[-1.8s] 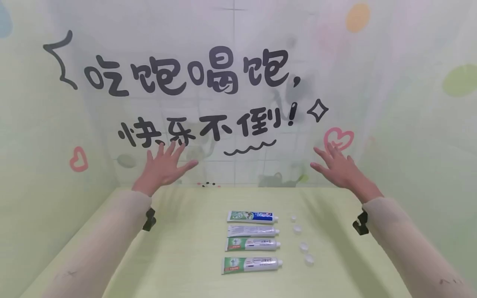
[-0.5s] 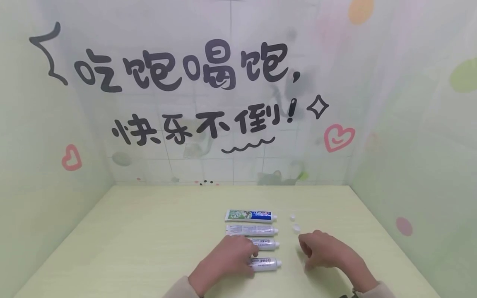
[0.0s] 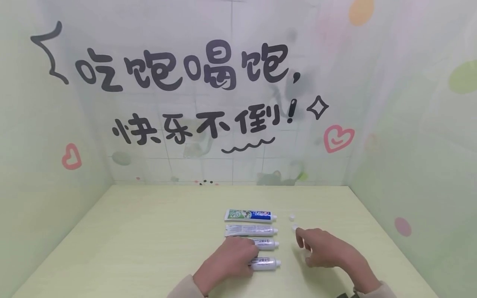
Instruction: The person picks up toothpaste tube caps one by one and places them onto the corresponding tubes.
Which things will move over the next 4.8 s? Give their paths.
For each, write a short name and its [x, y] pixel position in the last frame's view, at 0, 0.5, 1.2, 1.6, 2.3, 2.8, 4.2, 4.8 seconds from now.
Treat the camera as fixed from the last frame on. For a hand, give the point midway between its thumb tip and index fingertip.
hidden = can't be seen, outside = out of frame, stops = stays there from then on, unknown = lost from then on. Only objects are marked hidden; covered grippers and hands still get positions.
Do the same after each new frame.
green and white toothpaste tube: [254, 264] [259, 239] [254, 228] [253, 229] [253, 227] stops
white toothpaste cap: [308, 255] [299, 222] [284, 215] stops
left hand: [242, 265] [252, 243] [248, 232] [246, 232] [247, 231] [245, 229] [248, 226] [250, 225]
right hand: [299, 254] [290, 224] [277, 214] [276, 216] [275, 217] [274, 218] [276, 213] [276, 218]

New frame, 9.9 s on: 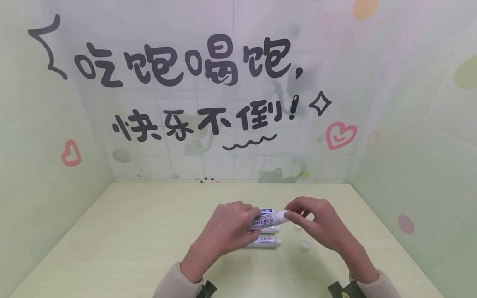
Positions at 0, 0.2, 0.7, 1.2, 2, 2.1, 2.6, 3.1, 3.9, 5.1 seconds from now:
green and white toothpaste tube: [256, 223] [256, 223] [255, 223] [255, 222] [255, 222] [255, 222] [257, 223] [257, 223] [255, 222] [256, 262]
white toothpaste cap: [283, 216] [282, 216] [284, 216] [283, 216] [282, 214] [283, 214] [284, 218] [285, 215] [285, 218] [283, 261]
left hand: [250, 225] [250, 224] [249, 224] [250, 224] [251, 223] [250, 223] [251, 225] [253, 225] [250, 224] [245, 263]
right hand: [279, 215] [278, 213] [277, 220] [276, 219] [276, 217] [276, 216] [272, 221] [274, 218] [275, 221] [275, 262]

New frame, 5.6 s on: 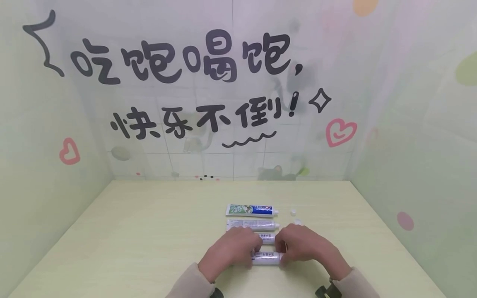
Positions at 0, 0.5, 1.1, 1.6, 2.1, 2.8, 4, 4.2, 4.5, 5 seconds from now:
green and white toothpaste tube: [264, 238] [264, 238] [264, 238] [264, 238] [267, 235] [260, 217] [260, 213] [258, 213] stops
white toothpaste cap: hidden hidden hidden hidden [306, 239] [302, 219] [290, 206] [286, 207] [283, 208] [282, 211]
left hand: [245, 258] [251, 247] [251, 237] [250, 238] [250, 240] [251, 225] [250, 219] stops
right hand: [275, 259] [286, 241] [297, 237] [296, 242] [296, 241] [294, 221] [283, 205] [281, 205] [278, 207] [276, 211]

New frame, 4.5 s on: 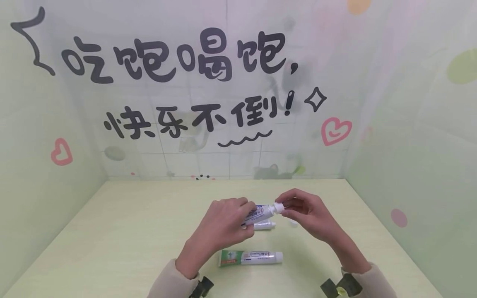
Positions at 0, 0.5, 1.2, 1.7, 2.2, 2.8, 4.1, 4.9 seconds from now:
right hand: [273, 207] [272, 211] [272, 209] [271, 207] [270, 212] [271, 210] [270, 210] [266, 216]

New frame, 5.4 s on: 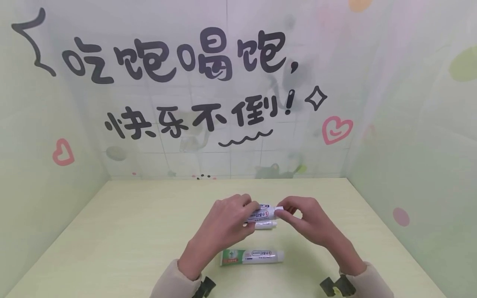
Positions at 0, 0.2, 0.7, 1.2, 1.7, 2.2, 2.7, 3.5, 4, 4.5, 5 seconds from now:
green and white toothpaste tube: [252, 216] [252, 216] [252, 216] [252, 216] [252, 217] [253, 214] [251, 224] [252, 239] stops
white toothpaste cap: [279, 210] [279, 212] [279, 211] [279, 210] [280, 209] [283, 204] [281, 222] [279, 237] stops
left hand: [247, 216] [248, 217] [248, 217] [249, 216] [250, 216] [250, 215] [243, 227] [240, 240] [240, 238] [246, 222] [249, 225]
right hand: [270, 213] [268, 210] [269, 214] [269, 213] [269, 212] [274, 207] [271, 224] [270, 237] [275, 225] [287, 215] [286, 222]

